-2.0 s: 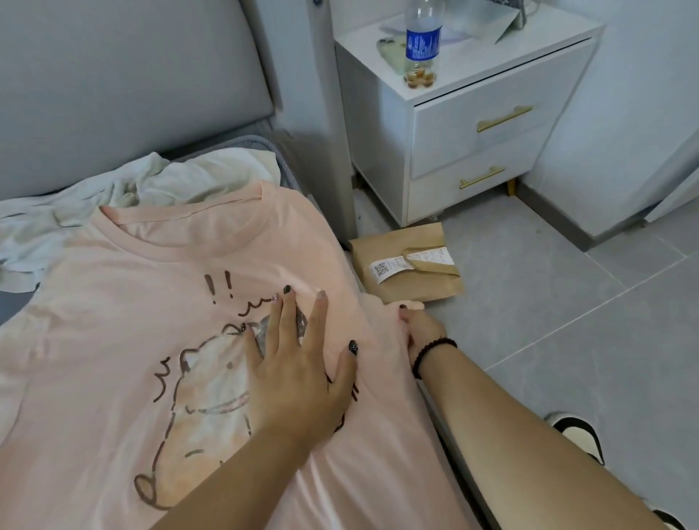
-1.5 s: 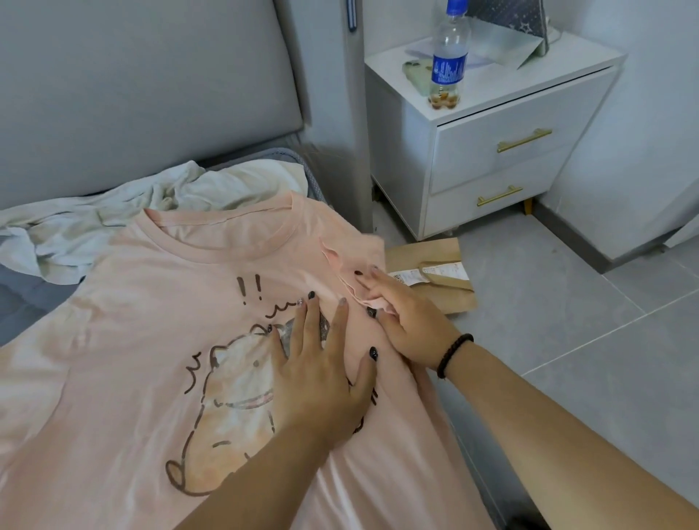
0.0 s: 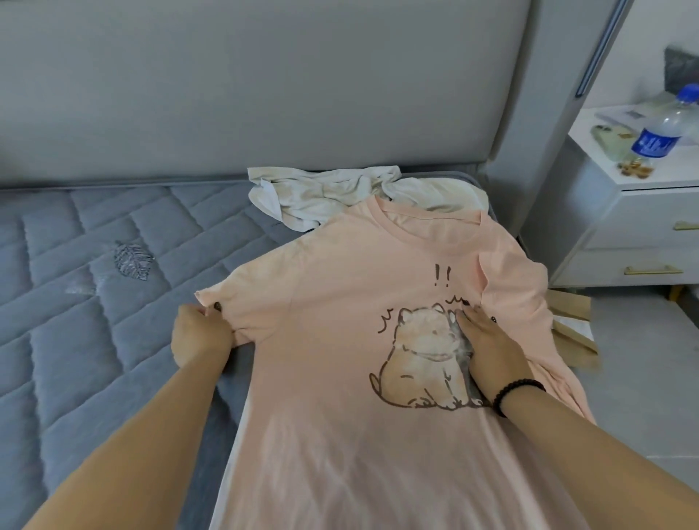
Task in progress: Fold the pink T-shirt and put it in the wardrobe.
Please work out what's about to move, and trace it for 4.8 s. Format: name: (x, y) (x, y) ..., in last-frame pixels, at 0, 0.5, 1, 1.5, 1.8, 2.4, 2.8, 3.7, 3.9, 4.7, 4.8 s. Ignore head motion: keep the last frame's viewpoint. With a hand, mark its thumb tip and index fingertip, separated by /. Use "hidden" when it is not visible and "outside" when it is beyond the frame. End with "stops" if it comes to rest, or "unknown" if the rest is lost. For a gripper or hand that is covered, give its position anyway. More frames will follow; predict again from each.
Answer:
pink T-shirt: (404, 426) (382, 440) (387, 463) (394, 489) (386, 499) (391, 504) outside outside outside outside outside
left hand: (206, 309)/(205, 322) (72, 378)/(82, 383) (118, 369)/(107, 373) outside outside outside outside outside outside outside outside
right hand: (473, 335)/(457, 303) (393, 362)/(368, 315) (366, 402)/(357, 356) outside outside outside outside outside outside outside outside

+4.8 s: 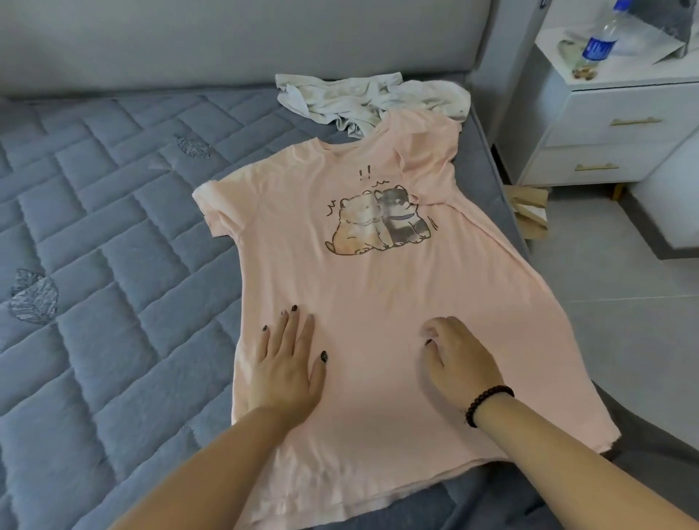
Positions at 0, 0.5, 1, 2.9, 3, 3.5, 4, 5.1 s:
pink T-shirt: (382, 306) (382, 306) (396, 296) (391, 271) (380, 266) (383, 266) (380, 278) (387, 315)
left hand: (318, 353)/(308, 318) (319, 359)/(309, 326) (214, 194)/(211, 206) (287, 174)/(278, 166) (288, 174)/(279, 166) (288, 175)/(271, 158) (284, 175)/(276, 178) (315, 242)/(313, 213)
right hand: (433, 340)/(423, 335) (334, 282)/(337, 260) (333, 282)/(338, 260) (340, 242)/(333, 223) (371, 184)/(362, 167) (406, 122)/(400, 120) (402, 212)/(392, 207) (433, 262)/(415, 260)

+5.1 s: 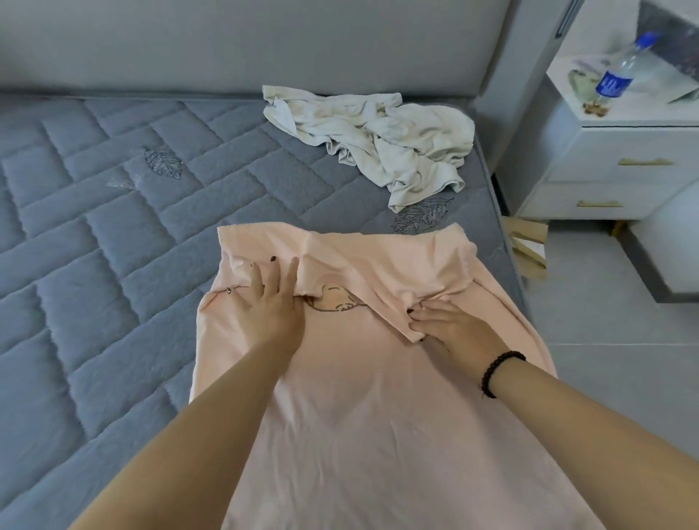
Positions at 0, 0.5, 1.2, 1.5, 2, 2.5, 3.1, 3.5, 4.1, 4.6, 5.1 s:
pink T-shirt: (371, 377) (364, 444) (362, 516) (357, 468) (372, 435) (401, 436) (395, 442) (394, 452) (394, 470) (398, 480) (389, 448)
left hand: (292, 292)/(291, 257) (261, 484)/(276, 441) outside outside (480, 438)/(482, 404) (505, 367)/(515, 362) (502, 449)/(492, 398) outside/(392, 475) outside outside (535, 459)/(544, 446)
right hand: (428, 329)/(407, 322) (501, 460)/(478, 434) outside (579, 520)/(565, 504) (539, 444)/(542, 435) (595, 488)/(584, 497) (545, 475)/(528, 423) (533, 498)/(537, 436) outside outside/(455, 517) (563, 501)/(588, 507)

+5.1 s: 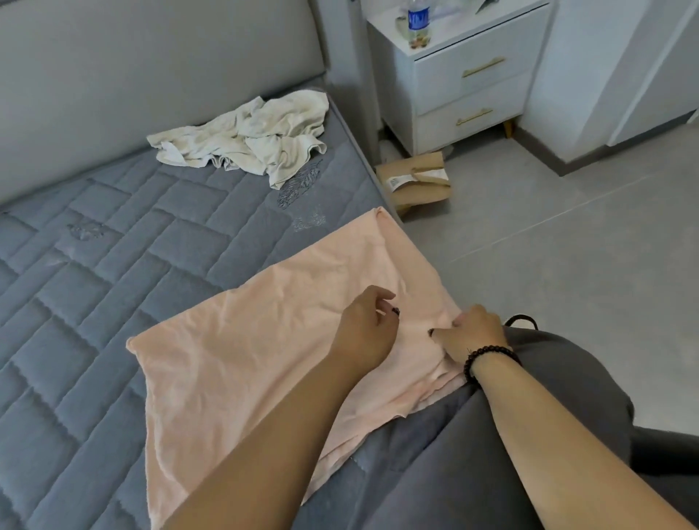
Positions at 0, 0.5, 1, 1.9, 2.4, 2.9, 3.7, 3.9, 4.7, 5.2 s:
pink T-shirt: (295, 350) (315, 333) (317, 335) (227, 397) (227, 407) (225, 411) (220, 429) (219, 428) (226, 419) (228, 421)
left hand: (388, 309)/(393, 297) (435, 248)/(385, 235) (394, 238)/(387, 244) (188, 327)/(200, 319) (150, 372)/(157, 370) (153, 417)/(154, 432) (151, 494)/(151, 506) (136, 397)/(140, 411) (134, 335)/(119, 333) (123, 355)/(112, 346)
right hand: (428, 333)/(454, 331) (433, 335)/(463, 327) (429, 334)/(444, 320) (255, 420)/(226, 381) (222, 520)/(192, 465) (293, 479)/(261, 435) (327, 453)/(306, 463) (330, 440)/(304, 464) (330, 428)/(307, 457) (327, 426)/(308, 455)

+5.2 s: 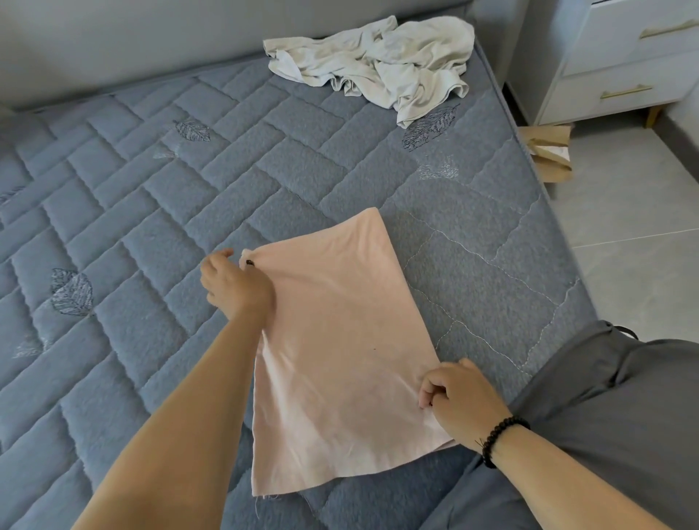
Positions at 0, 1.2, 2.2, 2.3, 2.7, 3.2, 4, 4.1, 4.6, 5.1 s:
pink T-shirt: (339, 355) (338, 363) (339, 360) (339, 362) (341, 365) (361, 362) (350, 317) (356, 316) (352, 321) (363, 327)
left hand: (239, 264)/(228, 252) (404, 497)/(418, 443) (319, 455)/(252, 403) (307, 473)/(285, 415) (278, 487)/(297, 452) (289, 447)/(297, 465) (255, 273)/(244, 312) (256, 275)/(260, 302) (269, 338)/(280, 352) (299, 341)/(284, 325)
right hand: (443, 389)/(425, 411) (448, 380)/(441, 369) (427, 450)/(379, 443) (438, 473)/(385, 454) (434, 398)/(446, 367) (484, 379)/(469, 387) (430, 254)/(455, 283) (417, 255)/(436, 283) (438, 294)/(436, 300) (436, 313)/(438, 293)

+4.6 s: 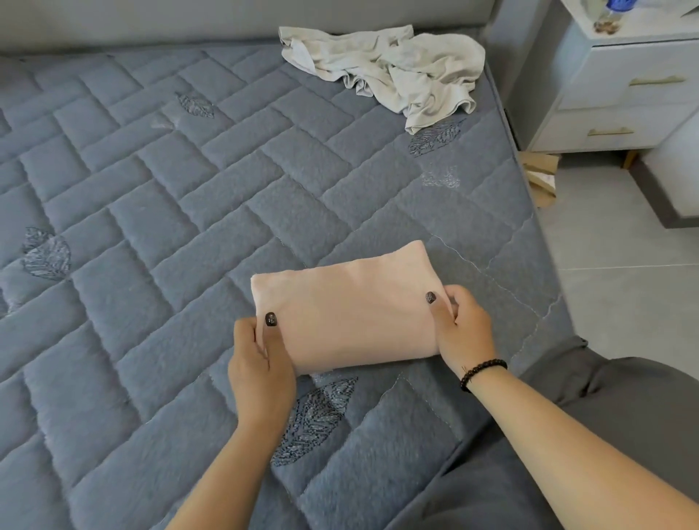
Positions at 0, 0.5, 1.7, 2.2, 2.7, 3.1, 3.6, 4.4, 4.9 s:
pink T-shirt: (349, 311) (359, 319) (359, 320) (414, 340) outside outside outside hidden hidden
left hand: (266, 320)/(276, 335) (294, 327)/(281, 309) (316, 306)/(283, 315) (362, 341)/(352, 325) outside/(659, 309) outside outside unknown
right hand: (434, 295)/(431, 301) (430, 313)/(434, 294) (412, 316)/(430, 292) (470, 326)/(477, 303) outside outside outside unknown

